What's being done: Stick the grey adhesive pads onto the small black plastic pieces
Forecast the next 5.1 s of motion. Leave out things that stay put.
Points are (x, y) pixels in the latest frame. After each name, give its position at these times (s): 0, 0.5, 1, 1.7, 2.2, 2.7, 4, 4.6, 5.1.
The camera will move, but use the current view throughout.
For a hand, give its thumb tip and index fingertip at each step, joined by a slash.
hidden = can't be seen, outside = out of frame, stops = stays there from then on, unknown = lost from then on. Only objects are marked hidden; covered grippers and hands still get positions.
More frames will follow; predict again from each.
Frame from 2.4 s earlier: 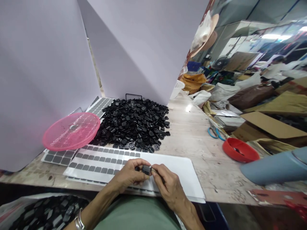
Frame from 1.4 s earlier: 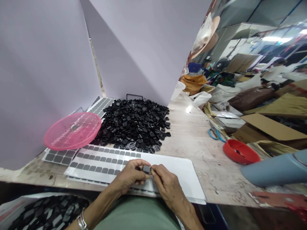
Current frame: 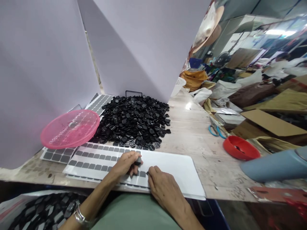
black plastic piece with grey pad: (139, 160) (137, 160) (139, 161) (144, 165) (144, 166) (145, 168) (146, 168) hidden hidden
small metal blade tool: (147, 173) (147, 173) (154, 165) (149, 165) (149, 165) (150, 165) (151, 168) (147, 173) (146, 172)
left hand: (140, 153)/(142, 157) (132, 145)/(140, 152) (143, 167)/(142, 157) (147, 172)/(147, 160) (147, 172)/(147, 161) (145, 175)/(151, 168) (151, 172)/(149, 164) (147, 161)/(146, 164) (149, 164)/(148, 165)
right hand: (152, 175)/(150, 178) (152, 175)/(149, 177) (158, 165)/(154, 168) (155, 166)/(150, 168) (154, 166)/(150, 169) (151, 167)/(153, 173) (154, 169)/(150, 173) (154, 175)/(152, 178) (147, 176)/(147, 179)

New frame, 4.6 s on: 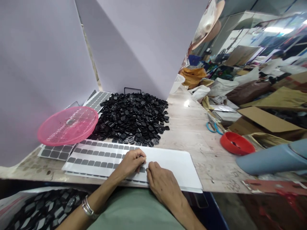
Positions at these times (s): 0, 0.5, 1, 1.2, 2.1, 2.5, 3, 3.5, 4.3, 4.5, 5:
grey adhesive pad: hidden hidden (144, 180) (139, 178) (140, 177) (139, 186) (139, 187) (146, 160) hidden hidden hidden
small black plastic piece: hidden hidden hidden hidden (141, 150) (141, 161) (141, 162) (145, 161) hidden hidden hidden
small metal blade tool: (146, 169) (145, 168) (149, 177) (144, 175) (145, 176) (144, 183) (145, 179) (150, 158) (148, 162) (157, 162) (140, 158)
left hand: (146, 157)/(146, 160) (148, 160)/(147, 161) (65, 215)/(68, 204) (83, 181)/(87, 178) (143, 150)/(143, 145) (143, 165)/(143, 156) (148, 171)/(147, 160) (150, 167)/(148, 157) (140, 153)/(139, 154) (132, 144)/(131, 144) (139, 150)/(139, 151)
right hand: (153, 171)/(152, 173) (146, 171)/(147, 174) (149, 176)/(152, 182) (145, 174)/(147, 180) (148, 173)/(144, 155) (147, 184)/(137, 168) (148, 182)/(139, 165) (153, 162)/(147, 158) (155, 164)/(150, 163) (160, 162)/(155, 161) (144, 160)/(142, 160)

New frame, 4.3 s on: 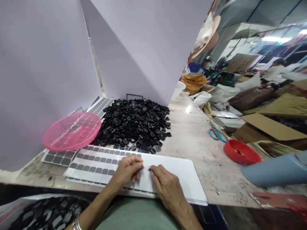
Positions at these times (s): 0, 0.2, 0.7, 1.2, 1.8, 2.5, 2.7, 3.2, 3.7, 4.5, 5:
white backing sheet of grey pads: (135, 171) (135, 171) (135, 171) (141, 174) (137, 171) (137, 171) (137, 171) (138, 173) stops
grey adhesive pad: hidden hidden hidden hidden hidden hidden hidden hidden (138, 179) (147, 174) hidden
small metal blade tool: (149, 169) (158, 169) (142, 165) (148, 177) (142, 165) (142, 166) (141, 165) (142, 166) (143, 176) (153, 172) (153, 176)
left hand: (141, 160)/(140, 161) (134, 151)/(133, 151) (140, 157)/(141, 158) (132, 146)/(131, 149) (141, 155)/(137, 156) (138, 154)/(135, 156) (137, 155)/(134, 155) (137, 147)/(136, 147) (135, 148)/(134, 145) (133, 146)/(134, 149) (151, 167)/(147, 162)
right hand: (157, 171)/(152, 171) (162, 170)/(157, 169) (146, 168)/(143, 168) (149, 173)/(150, 178) (145, 167)/(143, 167) (144, 165)/(143, 167) (143, 166)/(143, 168) (145, 167)/(145, 170) (143, 177)/(144, 179) (153, 172)/(152, 172) (154, 177)/(147, 161)

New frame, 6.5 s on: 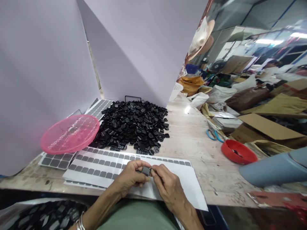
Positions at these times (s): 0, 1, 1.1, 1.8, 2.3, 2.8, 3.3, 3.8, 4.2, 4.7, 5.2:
white backing sheet of grey pads: (134, 175) (136, 172) (136, 171) stops
grey adhesive pad: hidden hidden hidden (143, 176) (138, 189) (142, 180) (148, 183) (148, 182) (141, 183) (145, 198) (149, 171)
small metal blade tool: (151, 169) (167, 164) (168, 158) (147, 174) (144, 185) (147, 177) (153, 180) (153, 180) (147, 175) (151, 173) (154, 170)
left hand: (149, 179)/(150, 167) (133, 161)/(133, 162) (134, 160)/(135, 161) (145, 163)/(145, 163) (145, 163)/(141, 163) (122, 146)/(124, 145) (122, 142)/(123, 145) (129, 143)/(130, 145) (146, 167)/(147, 169) (151, 182)/(150, 171) (152, 178)/(151, 168)
right hand: (155, 171)/(150, 171) (171, 166)/(168, 167) (172, 161)/(170, 162) (151, 175)/(149, 178) (146, 183)/(149, 190) (147, 175)/(151, 183) (153, 179)/(157, 186) (153, 177)/(155, 185) (148, 180)/(143, 164) (151, 193)/(143, 176) (157, 172)/(152, 168)

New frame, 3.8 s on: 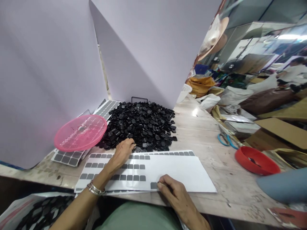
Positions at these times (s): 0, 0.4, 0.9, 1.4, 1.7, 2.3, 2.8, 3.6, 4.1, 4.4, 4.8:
grey adhesive pad: (153, 185) (147, 186) (151, 202) (155, 174) (155, 174) (155, 175) (153, 176) hidden hidden hidden hidden
small black plastic piece: hidden (152, 174) (154, 176) (156, 178) (155, 177) (155, 177) (153, 177) hidden hidden hidden hidden
small metal blade tool: (159, 183) (153, 178) (157, 176) (161, 174) (160, 173) (160, 174) (158, 175) (162, 171) (152, 157) (150, 157) (154, 160)
left hand: (135, 144)/(135, 146) (152, 170)/(153, 172) (157, 186)/(156, 174) (158, 182)/(157, 171) (158, 184)/(157, 171) (157, 183)/(156, 172) (156, 183)/(155, 172) (147, 169)/(148, 170) (143, 169)/(148, 168) (144, 169)/(147, 169) (132, 174)/(137, 176)
right hand: (159, 181)/(161, 190) (154, 183)/(149, 166) (157, 197)/(149, 179) (164, 176)/(158, 171) (164, 177)/(158, 172) (163, 179)/(157, 173) (162, 178)/(158, 178) (166, 173)/(162, 174) (154, 157)/(153, 157) (152, 156)/(152, 158) (154, 159)/(156, 165)

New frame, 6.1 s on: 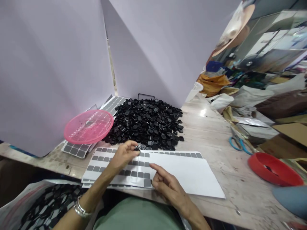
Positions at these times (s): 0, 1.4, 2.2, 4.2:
grey adhesive pad: (147, 183) (155, 171) (155, 173) hidden
small black plastic piece: (137, 150) (153, 174) (154, 174) hidden
small metal blade tool: (152, 182) (161, 171) (159, 172) hidden
left hand: (140, 152)/(139, 148) (155, 180)/(153, 169) (158, 180)/(157, 169) (98, 133)/(99, 133)
right hand: (154, 180)/(149, 164) (163, 174)/(158, 167) (163, 175)/(157, 173) unknown

